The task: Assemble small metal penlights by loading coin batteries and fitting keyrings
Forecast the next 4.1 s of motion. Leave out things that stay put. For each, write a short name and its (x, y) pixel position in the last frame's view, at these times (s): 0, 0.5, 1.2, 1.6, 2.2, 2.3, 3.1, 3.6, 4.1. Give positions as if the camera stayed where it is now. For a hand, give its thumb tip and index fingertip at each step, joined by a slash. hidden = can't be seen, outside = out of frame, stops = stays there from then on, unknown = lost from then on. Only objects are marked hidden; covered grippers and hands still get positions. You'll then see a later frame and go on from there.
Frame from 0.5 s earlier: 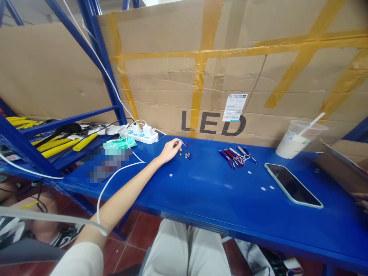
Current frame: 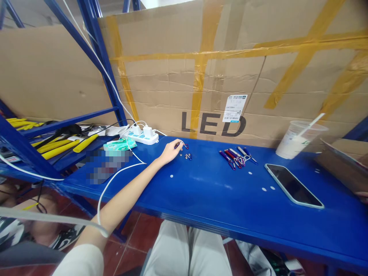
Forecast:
blue metal penlight: (177, 146) (181, 147) (196, 158) (197, 160) (200, 167) (201, 167) (201, 161) (201, 168) (202, 169)
left hand: (183, 143)/(185, 145) (188, 146)/(190, 147) (202, 158)/(204, 160) (203, 161)/(205, 163) (204, 169)/(205, 171) (203, 169)/(205, 170) (205, 162)/(206, 161) (206, 169)/(205, 170) (204, 170)/(203, 171)

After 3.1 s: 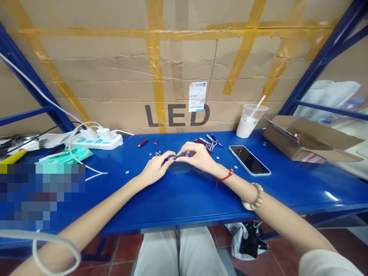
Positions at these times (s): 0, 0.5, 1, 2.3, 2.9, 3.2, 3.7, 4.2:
blue metal penlight: (170, 159) (171, 166) (172, 167) (173, 163) (173, 168) (173, 168) (172, 164) (169, 161)
left hand: (174, 158)/(177, 157) (176, 166)/(176, 167) (174, 168)/(174, 169) (178, 163)/(180, 164) (178, 168)/(178, 173) (176, 168)/(178, 172) (174, 164)/(177, 167) (175, 161)/(177, 166)
right hand: (175, 160)/(177, 157) (177, 164)/(178, 164) (176, 166)/(177, 166) (180, 161)/(180, 161) (179, 166)/(180, 167) (177, 166)/(180, 167) (174, 163)/(178, 165) (179, 159)/(177, 161)

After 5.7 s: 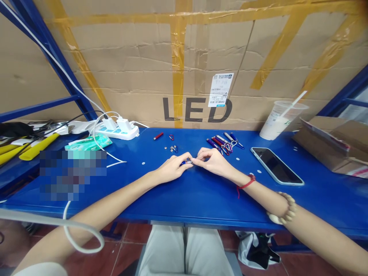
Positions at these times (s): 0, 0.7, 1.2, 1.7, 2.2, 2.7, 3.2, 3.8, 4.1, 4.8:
right hand: (190, 159)/(196, 166) (193, 163)/(196, 163) (194, 163)/(194, 165) (193, 163)/(194, 165) (193, 162)/(195, 164) (192, 163)/(195, 164) (191, 161)/(197, 172) (195, 159)/(193, 156) (194, 161)/(195, 161) (190, 158)/(196, 167)

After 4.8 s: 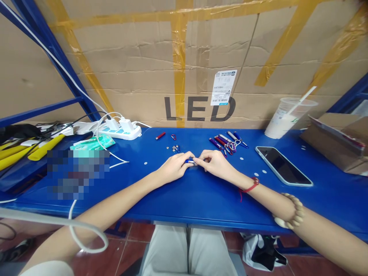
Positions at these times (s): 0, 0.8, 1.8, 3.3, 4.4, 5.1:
right hand: (192, 159)/(198, 167) (195, 162)/(196, 163) (195, 160)/(197, 161) (194, 161)/(196, 162) (192, 159)/(198, 164) (198, 148)/(200, 152)

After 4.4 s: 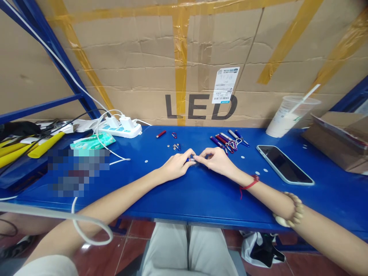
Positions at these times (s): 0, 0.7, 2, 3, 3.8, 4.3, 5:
left hand: (195, 161)/(195, 159) (196, 159)/(197, 155) (199, 160)/(197, 165) (196, 159)/(198, 158) (197, 159)/(198, 163) (196, 161)/(195, 169) (195, 159)/(198, 159)
right hand: (193, 157)/(198, 162) (199, 146)/(201, 150) (193, 156)/(196, 159) (194, 156)/(197, 160) (197, 156)/(198, 156) (200, 157)/(198, 160) (194, 157)/(199, 160)

